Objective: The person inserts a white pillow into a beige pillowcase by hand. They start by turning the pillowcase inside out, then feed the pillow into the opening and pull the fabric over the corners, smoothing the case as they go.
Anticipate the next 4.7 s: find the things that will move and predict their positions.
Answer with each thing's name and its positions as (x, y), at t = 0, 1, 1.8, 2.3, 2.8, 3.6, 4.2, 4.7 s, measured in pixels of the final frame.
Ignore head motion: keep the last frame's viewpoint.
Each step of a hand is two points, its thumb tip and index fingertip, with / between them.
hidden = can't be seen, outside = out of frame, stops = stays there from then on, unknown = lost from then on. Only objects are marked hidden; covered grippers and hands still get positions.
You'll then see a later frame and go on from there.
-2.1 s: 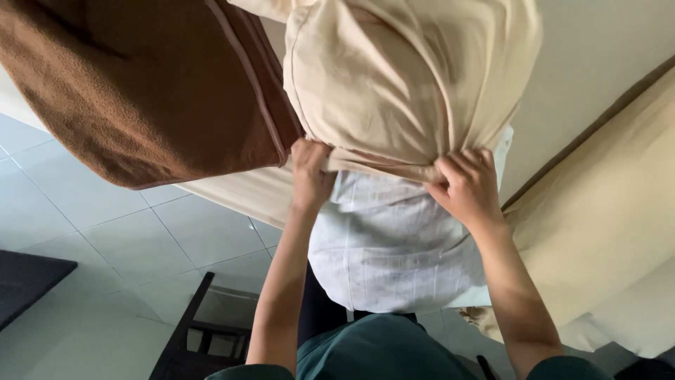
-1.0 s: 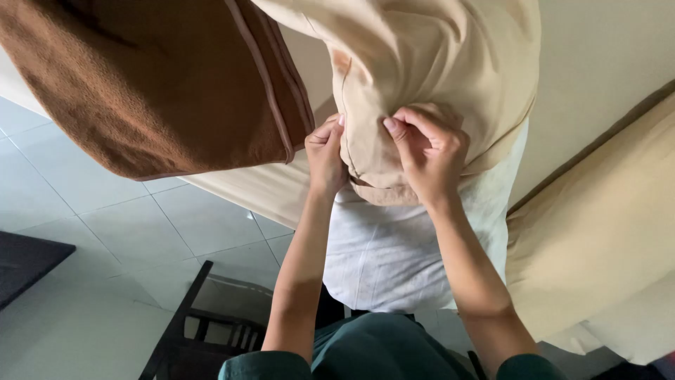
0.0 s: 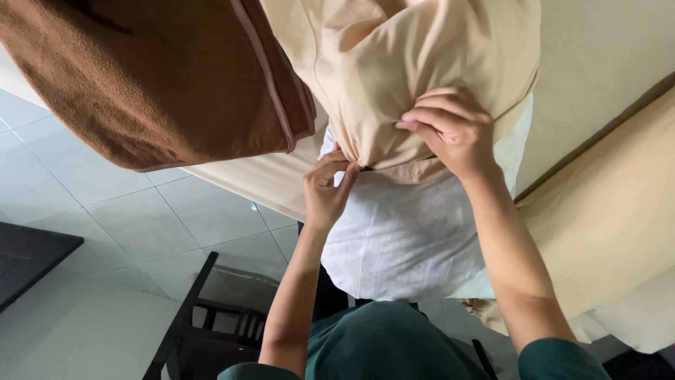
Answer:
white pillow: (406, 227) (424, 186) (395, 193) (395, 235) (423, 261) (472, 199) (456, 228) (456, 224)
beige pillowcase: (411, 74) (407, 32) outside (390, 43) (417, 76) (529, 32) (513, 74) (501, 73)
left hand: (361, 162)/(359, 168) (375, 157)/(325, 104) (362, 94)/(318, 34) (364, 64)/(327, 52) (428, 194)/(424, 182) (419, 154)/(418, 133) (415, 54)/(409, 61) (392, 99)/(396, 123)
right hand: (402, 115)/(408, 117) (508, 142)/(514, 158) (427, 73)/(445, 45) (416, 155)/(413, 164) (504, 95)/(518, 98) (529, 125)/(540, 82) (471, 164)/(473, 166) (450, 136)/(449, 132)

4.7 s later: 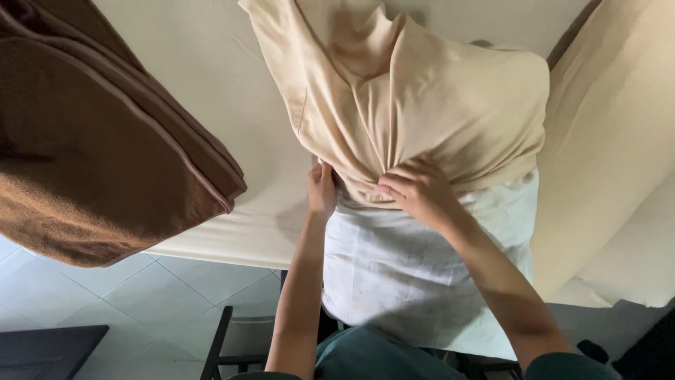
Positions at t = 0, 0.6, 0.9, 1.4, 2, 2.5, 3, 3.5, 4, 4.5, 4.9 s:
white pillow: (417, 259) (411, 276) (430, 235) (306, 230) (318, 292) (315, 287) (389, 269) (396, 220) (329, 255) (326, 274) (329, 256)
beige pillowcase: (411, 111) (410, 129) (409, 84) (269, 73) (269, 105) (281, 133) (351, 99) (357, 88) (311, 104) (275, 85) (327, 71)
left hand: (327, 155)/(339, 173) (324, 178)/(325, 166) (343, 175)/(329, 161) (305, 162)/(232, 98) (247, 154)/(213, 150) (270, 221)/(255, 229) (427, 190)/(429, 179) (314, 192)/(320, 200) (311, 218)/(296, 225) (326, 247)/(317, 253) (304, 138)/(304, 115)
right hand: (382, 181)/(379, 178) (410, 233)/(417, 233) (507, 235)/(528, 233) (251, 290)/(277, 292) (289, 205)/(295, 210) (353, 150)/(354, 157) (450, 172)/(450, 139) (375, 156)/(379, 118) (325, 180)/(329, 172) (368, 197)/(364, 194) (401, 193)/(413, 196)

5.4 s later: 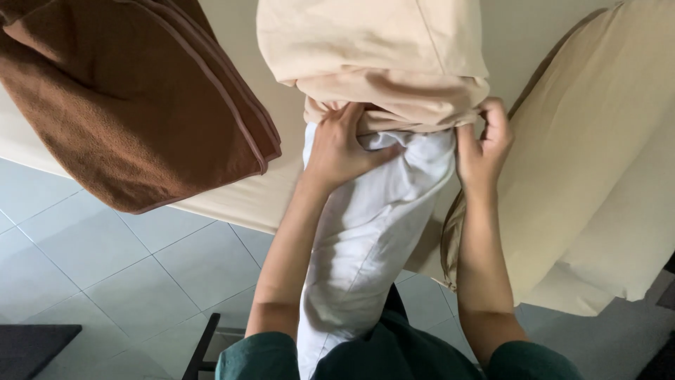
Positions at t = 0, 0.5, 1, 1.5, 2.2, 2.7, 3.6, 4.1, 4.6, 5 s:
white pillow: (369, 216) (356, 241) (340, 248) (331, 244) (300, 237) (321, 212) (355, 200) (358, 257) (388, 254) (416, 196)
beige pillowcase: (378, 58) (368, 87) (379, 99) (318, 96) (302, 100) (290, 82) (336, 51) (341, 93) (353, 102) (398, 77)
left hand: (394, 150)/(377, 111) (355, 177)/(351, 175) (349, 164)/(341, 173) (327, 178)/(281, 142) (287, 182)/(247, 139) (290, 160)/(258, 139) (326, 125)/(310, 98) (303, 118)/(305, 132) (392, 184)/(388, 188) (435, 200)/(445, 185)
right hand: (456, 121)/(459, 120) (411, 149)/(425, 169) (391, 201)/(396, 203) (337, 197)/(345, 194) (338, 214)/(341, 218) (389, 192)/(390, 202) (374, 101)/(376, 84) (349, 213)/(351, 221) (434, 168)/(426, 169) (491, 154)/(487, 153)

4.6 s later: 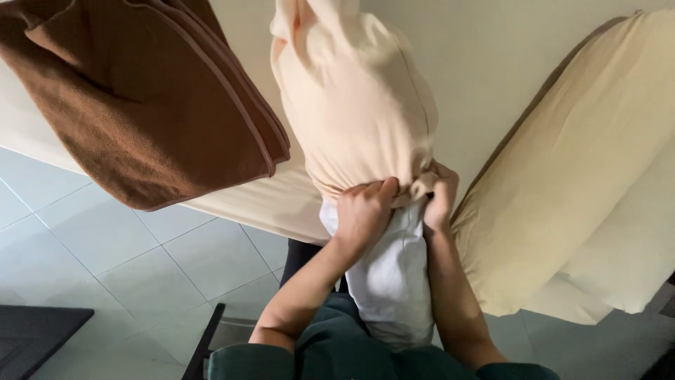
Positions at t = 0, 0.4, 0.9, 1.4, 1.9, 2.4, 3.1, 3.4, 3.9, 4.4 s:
white pillow: (390, 259) (422, 198) (425, 211) (423, 213) (364, 225) (371, 224) (383, 225) (381, 230) (377, 231) (363, 248)
beige pillowcase: (359, 106) (408, 77) (416, 86) (411, 90) (383, 99) (383, 90) (395, 95) (401, 104) (393, 101) (382, 116)
left hand: (395, 190)/(392, 194) (440, 204)/(452, 188) (342, 105)/(347, 119) (364, 149)/(350, 156) (315, 159)/(305, 151) (318, 111)/(315, 110) (328, 91)/(331, 95) (351, 102)/(353, 105) (337, 131)/(344, 135) (308, 161)/(312, 160)
right hand: (440, 173)/(432, 173) (502, 157)/(498, 156) (424, 102)/(433, 90) (490, 112)/(503, 133) (446, 169)/(456, 157) (373, 88)/(377, 87) (414, 129)/(419, 128) (415, 146)/(421, 137) (391, 133)/(390, 130) (375, 187)/(373, 185)

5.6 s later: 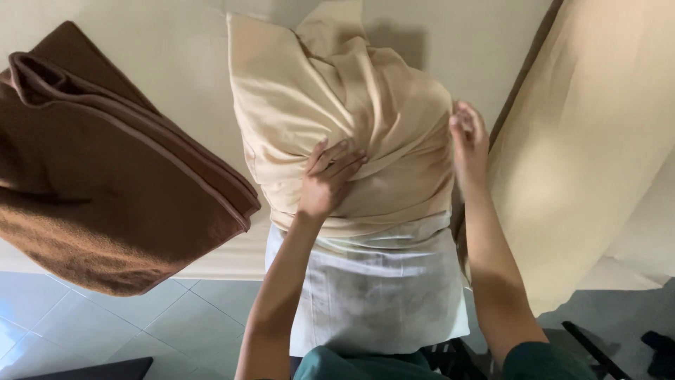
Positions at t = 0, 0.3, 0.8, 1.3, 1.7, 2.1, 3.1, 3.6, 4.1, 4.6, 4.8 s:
white pillow: (369, 274) (372, 273) (370, 280) (367, 279) (365, 264) (364, 281) (379, 269) (346, 313) (347, 335) (354, 324) (359, 325)
beige pillowcase: (348, 127) (339, 128) (341, 132) (338, 127) (349, 117) (353, 130) (359, 133) (308, 140) (292, 185) (292, 162) (302, 171)
left hand: (363, 173)/(364, 159) (357, 164)/(363, 153) (414, 150)/(410, 152) (389, 179)/(389, 177) (252, 109)/(254, 122) (268, 149)/(281, 158) (274, 179)/(271, 186) (259, 202)/(248, 159) (294, 214)/(292, 229) (321, 236)/(314, 253) (306, 236)/(298, 252)
right hand: (446, 117)/(450, 104) (432, 87)/(435, 86) (453, 146)/(447, 153) (397, 185)/(392, 162) (387, 183)/(398, 155) (366, 194)/(377, 201) (448, 177)/(469, 152) (327, 274)/(361, 292) (351, 233)/(345, 238) (331, 173)/(336, 170) (348, 250)/(354, 250)

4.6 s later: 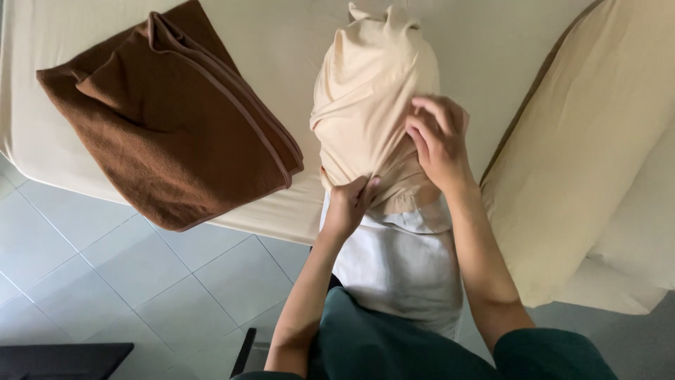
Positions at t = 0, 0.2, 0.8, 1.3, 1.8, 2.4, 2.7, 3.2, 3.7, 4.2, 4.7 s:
white pillow: (395, 253) (394, 264) (373, 237) (370, 237) (368, 234) (362, 245) (393, 248) (413, 207) (434, 229) (418, 226) (378, 248)
beige pillowcase: (374, 116) (374, 131) (363, 94) (339, 94) (328, 101) (345, 110) (347, 109) (405, 91) (400, 106) (379, 117) (376, 123)
left hand: (380, 181)/(368, 198) (364, 183)/(353, 198) (373, 182)/(343, 136) (347, 181)/(318, 162) (360, 202)/(322, 183) (336, 192)/(325, 188) (404, 234)/(387, 201) (369, 208)/(336, 196) (380, 192)/(374, 185) (372, 226)/(365, 216) (329, 182)/(324, 179)
right hand: (404, 125)/(407, 124) (395, 199)/(399, 201) (380, 197)/(386, 194) (371, 154)/(365, 132) (385, 152)/(383, 154) (390, 209)/(395, 204) (426, 187)/(423, 179) (438, 193)/(445, 159) (383, 179)/(398, 195) (361, 188)/(363, 179) (390, 199)/(388, 192)

